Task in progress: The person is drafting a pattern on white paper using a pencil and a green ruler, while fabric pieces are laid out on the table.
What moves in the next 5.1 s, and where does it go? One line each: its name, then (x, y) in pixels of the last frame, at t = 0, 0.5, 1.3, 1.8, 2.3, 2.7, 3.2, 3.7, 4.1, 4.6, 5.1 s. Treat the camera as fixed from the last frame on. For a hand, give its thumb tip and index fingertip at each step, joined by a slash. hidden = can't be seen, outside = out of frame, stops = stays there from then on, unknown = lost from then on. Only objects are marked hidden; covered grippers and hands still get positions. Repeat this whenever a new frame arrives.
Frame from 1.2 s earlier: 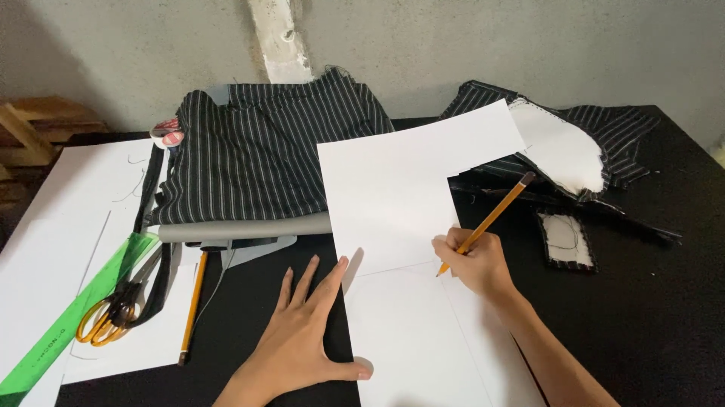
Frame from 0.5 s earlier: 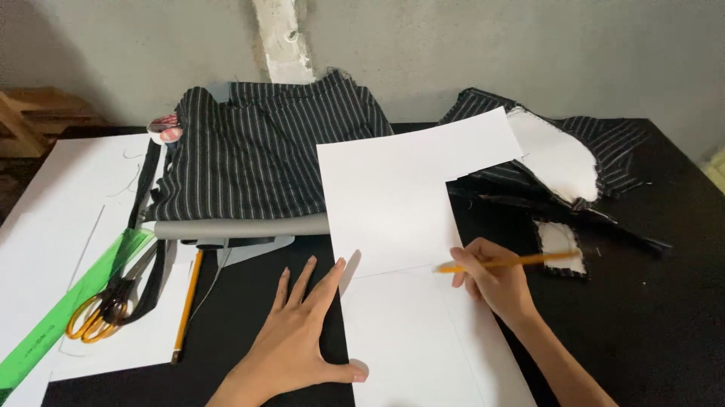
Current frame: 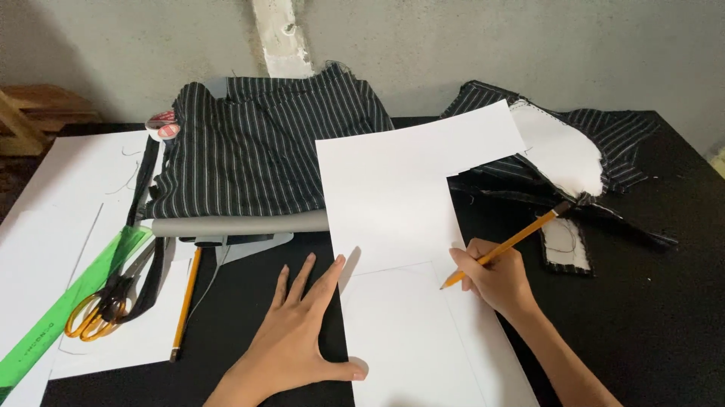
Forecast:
yellow pencil with dark end: (506, 245) (509, 245) (507, 247) (466, 299) (434, 315) (428, 322) (427, 326) (445, 319) (448, 319) (443, 326) (425, 329)
right hand: (452, 252)/(477, 280) (456, 251)/(479, 282) (454, 247)/(468, 276) (427, 286)/(435, 280) (398, 308)/(407, 312) (389, 325)/(401, 326) (390, 333)/(403, 331) (403, 308)/(411, 312) (408, 303)/(417, 310) (407, 307)/(417, 315) (390, 321)/(396, 320)

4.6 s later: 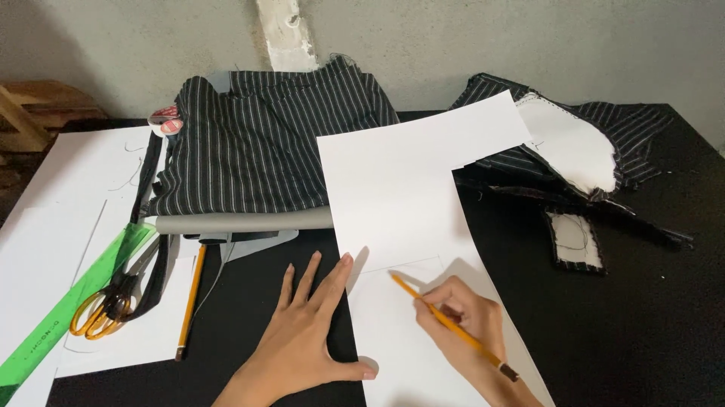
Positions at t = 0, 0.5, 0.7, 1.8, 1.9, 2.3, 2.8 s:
yellow pencil with dark end: (452, 326) (434, 329) (432, 338) (501, 288) (494, 283) (459, 249) (467, 245)
right hand: (415, 306)/(426, 315) (398, 321)/(404, 320) (392, 337)/(401, 333) (459, 273)/(445, 258) (437, 265)/(435, 269) (396, 247)/(421, 269) (409, 245)/(432, 265)

